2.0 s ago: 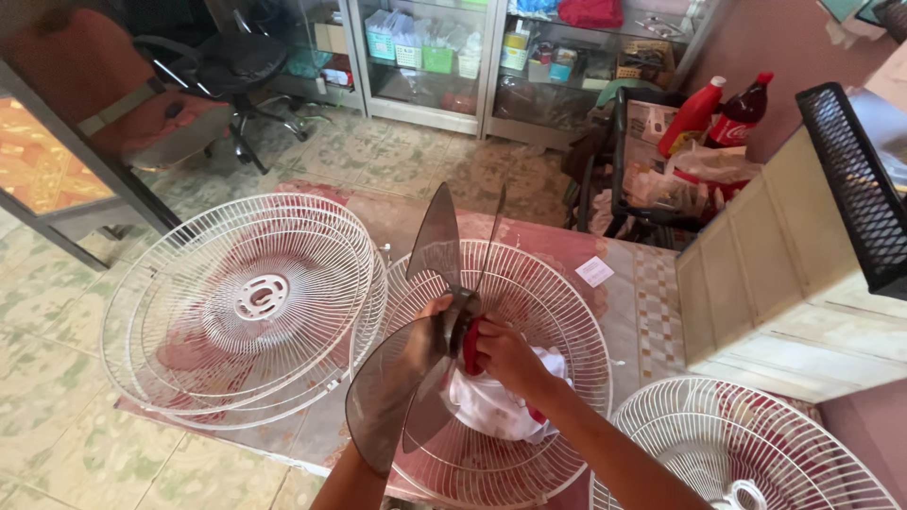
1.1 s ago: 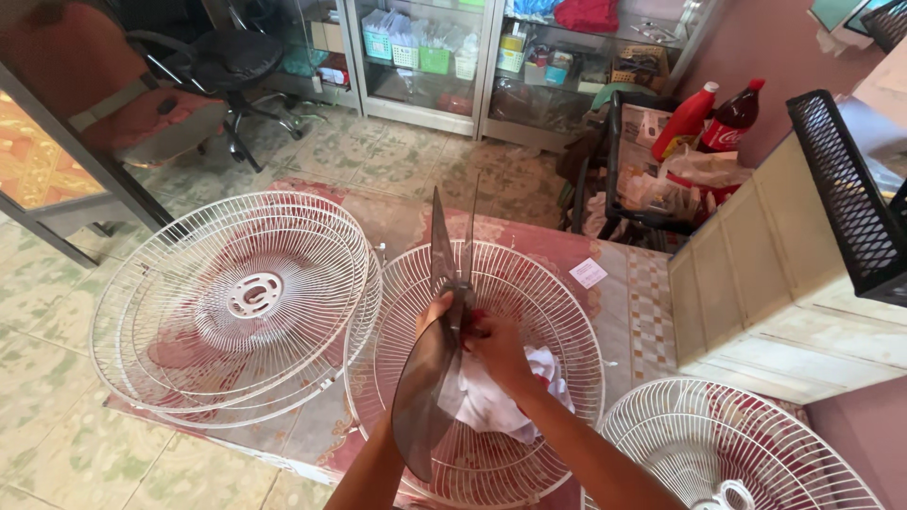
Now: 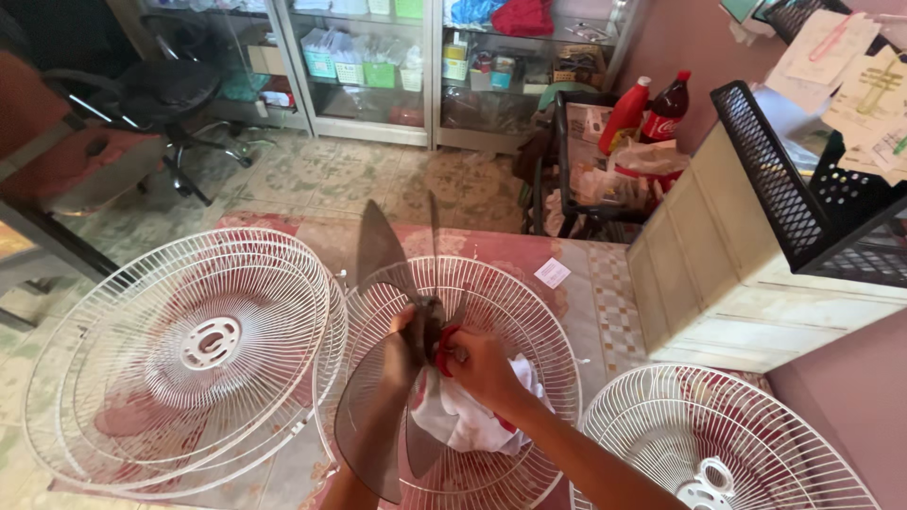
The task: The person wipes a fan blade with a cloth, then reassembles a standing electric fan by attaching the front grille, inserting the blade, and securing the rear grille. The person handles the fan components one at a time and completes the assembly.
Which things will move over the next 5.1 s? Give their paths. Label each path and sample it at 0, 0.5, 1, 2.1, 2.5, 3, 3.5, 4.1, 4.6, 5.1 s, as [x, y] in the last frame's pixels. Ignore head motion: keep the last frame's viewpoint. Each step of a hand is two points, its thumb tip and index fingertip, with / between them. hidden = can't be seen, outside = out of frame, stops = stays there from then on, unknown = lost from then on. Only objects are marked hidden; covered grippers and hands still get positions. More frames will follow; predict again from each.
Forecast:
translucent grey fan blade: [425, 329] [433, 324] [444, 322] [454, 313] [453, 319] [448, 317] [458, 323] [463, 321] [412, 318] [391, 320]
red and white cloth: [472, 398] [476, 398] [485, 395] [492, 393] [490, 399] [493, 395] [494, 396] [488, 396] [480, 390] [469, 383]
left hand: [407, 312]/[423, 313] [419, 302]/[420, 320] [429, 304]/[433, 319] [438, 305]/[453, 313] [437, 309]/[448, 317] [428, 302]/[448, 309] [440, 304]/[444, 295] [448, 306]/[443, 294] [384, 293]/[422, 293] [354, 303]/[390, 289]
right hand: [449, 359]/[444, 346] [459, 381]/[450, 369] [463, 371]/[457, 359] [486, 362]/[476, 352] [470, 371]/[456, 357] [478, 350]/[469, 343] [484, 329]/[468, 318] [480, 326]/[473, 321] [508, 342]/[502, 338] [488, 410]/[474, 376]

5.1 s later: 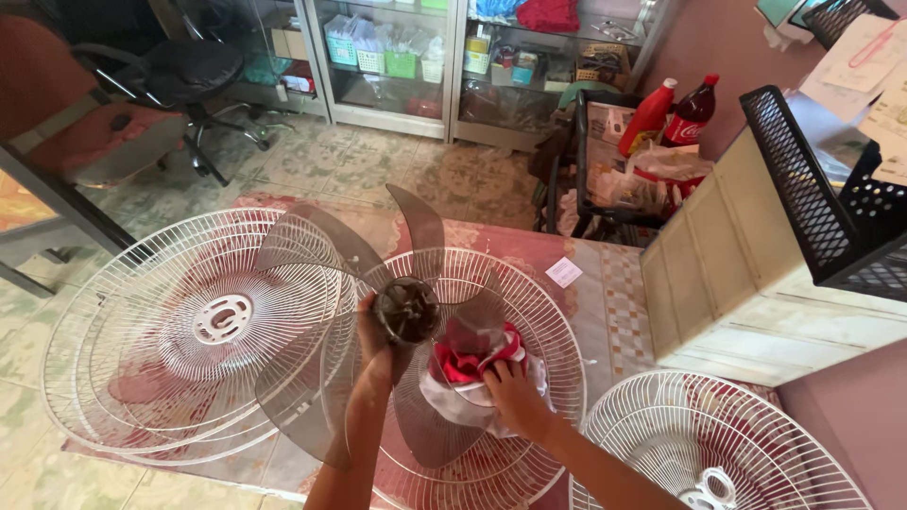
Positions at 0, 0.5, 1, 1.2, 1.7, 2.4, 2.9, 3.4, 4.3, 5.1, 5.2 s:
translucent grey fan blade: [407, 310] [373, 309] [404, 329] [428, 329] [468, 330] [591, 351] [700, 448] [734, 505] [633, 404] [468, 359] [467, 358]
red and white cloth: [482, 377] [541, 333] [598, 308] [599, 317] stops
small white blade cap: hidden [457, 377] [457, 377] [457, 377] [457, 377] [457, 377] [455, 380] [453, 382] [423, 370] [431, 377] [431, 377]
left hand: [371, 291]/[406, 279] [329, 297]/[371, 279] [387, 294]/[425, 303] [419, 310]/[424, 308] [493, 334]/[455, 302] [620, 384]/[583, 308] [489, 368]/[492, 355] [461, 389]/[451, 367] [423, 362]/[414, 359] [367, 372]/[373, 360] [369, 376]/[371, 362]
right hand: [497, 405]/[485, 370] [568, 299]/[581, 272] [630, 285]/[640, 252] [635, 297]/[633, 272] [575, 350]/[561, 340] [614, 398]/[599, 365] [736, 481]/[716, 452] outside/[764, 496] [685, 434]/[649, 391] [505, 359]/[490, 361] [501, 357]/[488, 365]

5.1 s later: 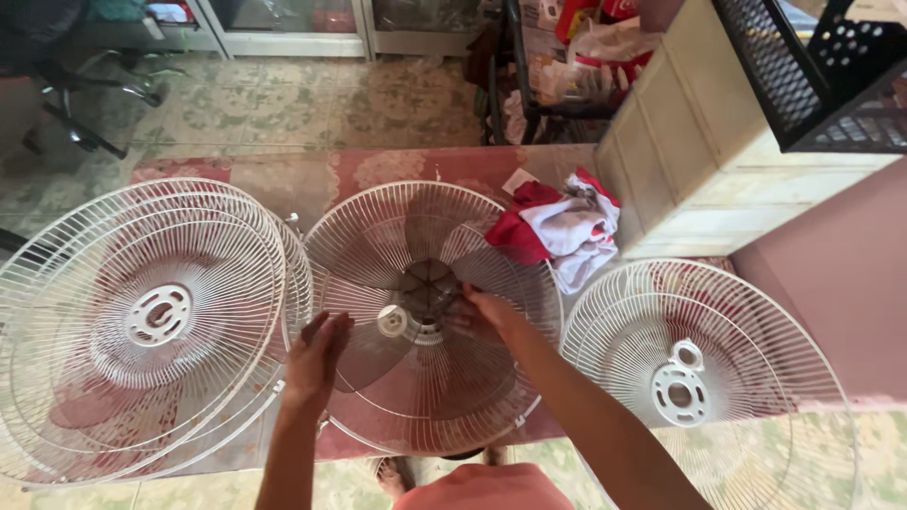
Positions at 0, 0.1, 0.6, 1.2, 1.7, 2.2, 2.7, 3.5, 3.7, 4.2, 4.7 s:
translucent grey fan blade: [428, 289] [427, 289] [426, 295] [430, 258] [430, 258] [430, 258] [430, 258] [430, 258] hidden hidden hidden
white wire rear fan grille: [679, 394] [679, 394] [679, 394] [679, 394] [679, 394] [681, 329] [661, 326] [563, 329] [469, 375] outside outside
white plastic lock ring: [686, 354] [686, 354] [686, 354] [686, 354] [680, 340] [674, 327] [669, 315] [581, 312] [476, 348] outside outside
left hand: [324, 323]/[328, 309] [327, 326]/[326, 312] [346, 330]/[322, 313] [547, 338]/[524, 322] [582, 388]/[561, 382] [561, 342]/[567, 356] [546, 346]/[551, 347] [409, 451]/[415, 422] outside outside outside
right hand: [464, 283]/[450, 287] [461, 282]/[448, 292] [448, 299]/[456, 320] [602, 301]/[608, 282] [670, 343]/[678, 317] [660, 323]/[665, 305] [645, 323]/[658, 293] [547, 323]/[544, 283] [454, 360]/[439, 322] outside outside

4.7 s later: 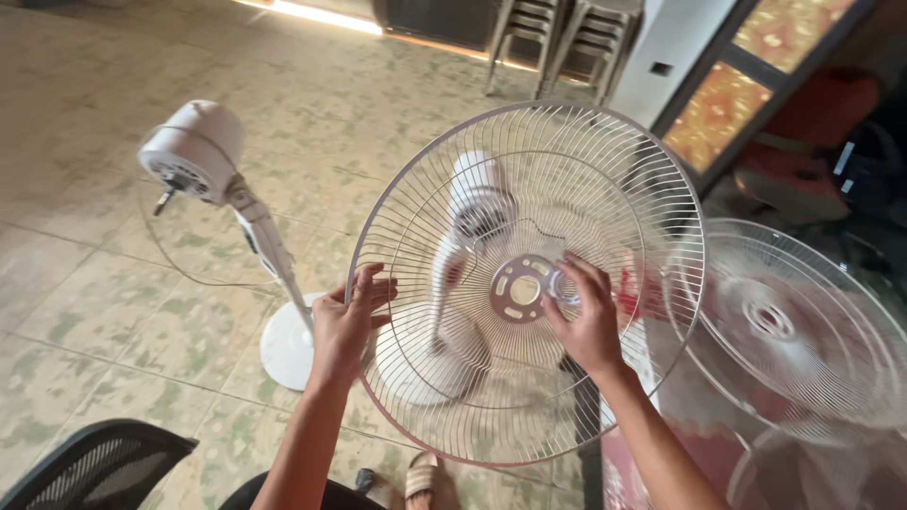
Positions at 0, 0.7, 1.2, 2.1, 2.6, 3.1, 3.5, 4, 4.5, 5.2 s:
white wire rear fan grille: [524, 289] [481, 232] [474, 216] [358, 189] [265, 181] [264, 175] [244, 174] [164, 176] [64, 171] [102, 182]
white plastic lock ring: [567, 288] [550, 235] [577, 188] [488, 179] [418, 196] [414, 194] [397, 196] [350, 206] [261, 242] [274, 275]
left hand: [367, 271]/[382, 267] [316, 245]/[329, 239] [290, 262]/[299, 256] [155, 234]/[176, 230] [97, 194]/[125, 194] [106, 190]/[124, 186] [67, 197]/[85, 192] outside/[17, 180] outside/[6, 146] [64, 173]/[70, 154]
right hand: [544, 294]/[560, 264] [535, 243]/[539, 219] [545, 187]/[584, 151] [470, 189]/[507, 139] [413, 207]/[452, 160] [408, 204]/[440, 160] [391, 202]/[419, 155] [357, 215]/[376, 168] [296, 247]/[315, 210] [312, 284]/[336, 249]

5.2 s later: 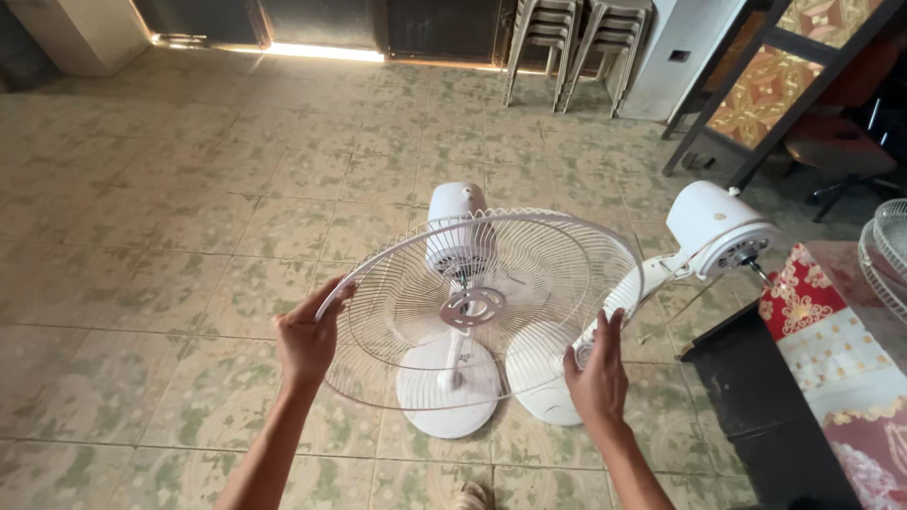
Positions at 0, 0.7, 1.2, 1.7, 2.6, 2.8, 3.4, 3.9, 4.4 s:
white wire rear fan grille: [472, 306] [471, 301] [464, 300] [457, 285] [457, 270] [460, 271] [455, 269] [460, 271] [466, 275]
white plastic lock ring: [585, 354] [482, 334] [473, 333] [472, 322] [483, 307] hidden hidden hidden hidden
left hand: [341, 294]/[341, 273] [349, 285]/[349, 265] [341, 289]/[343, 268] [331, 284]/[331, 265] [331, 267]/[334, 247] [333, 264]/[336, 243] [330, 254]/[334, 239] [349, 245]/[311, 231] [392, 275]/[327, 289]
right hand: [572, 349]/[608, 311] [464, 330]/[470, 320] [456, 319]/[461, 313] [457, 310]/[462, 303] [465, 292]/[474, 290] [468, 283]/[469, 302] [462, 271]/[453, 297] stops

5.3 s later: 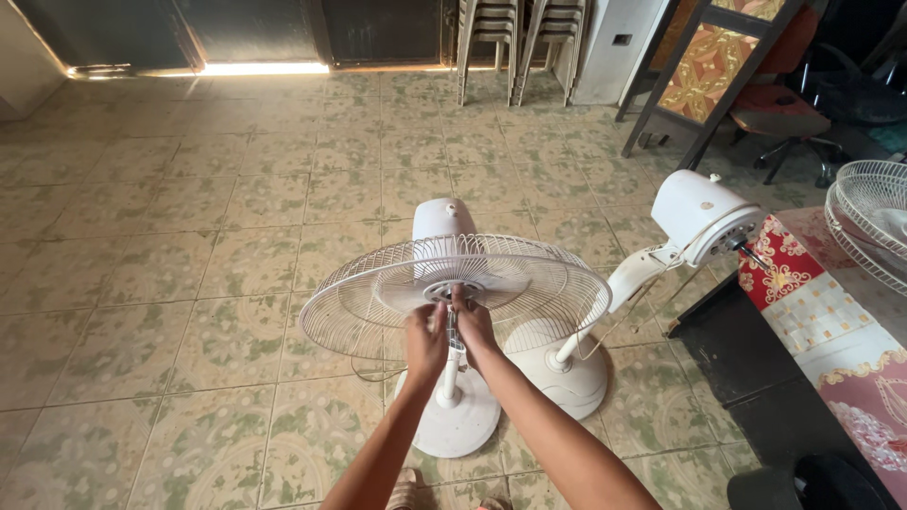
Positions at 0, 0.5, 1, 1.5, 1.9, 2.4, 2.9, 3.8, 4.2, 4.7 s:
white plastic lock ring: hidden hidden hidden [463, 297] [454, 298] [464, 262] [464, 256] [472, 241] [467, 242] [479, 252]
left hand: [442, 303]/[437, 309] [441, 287]/[460, 295] [438, 286]/[465, 295] [448, 285]/[467, 290] [442, 289]/[464, 294] [440, 280]/[457, 296] [441, 282]/[455, 300] [443, 285]/[468, 298] [446, 286]/[467, 299] [451, 287]/[469, 302]
right hand: [456, 286]/[448, 312] [459, 286]/[453, 306] [449, 297]/[462, 300] [464, 258]/[444, 271] [445, 260]/[436, 268] [469, 221]/[451, 229] [467, 221]/[458, 225] [474, 207]/[465, 213] [471, 209]/[463, 216] [484, 217]/[468, 224]

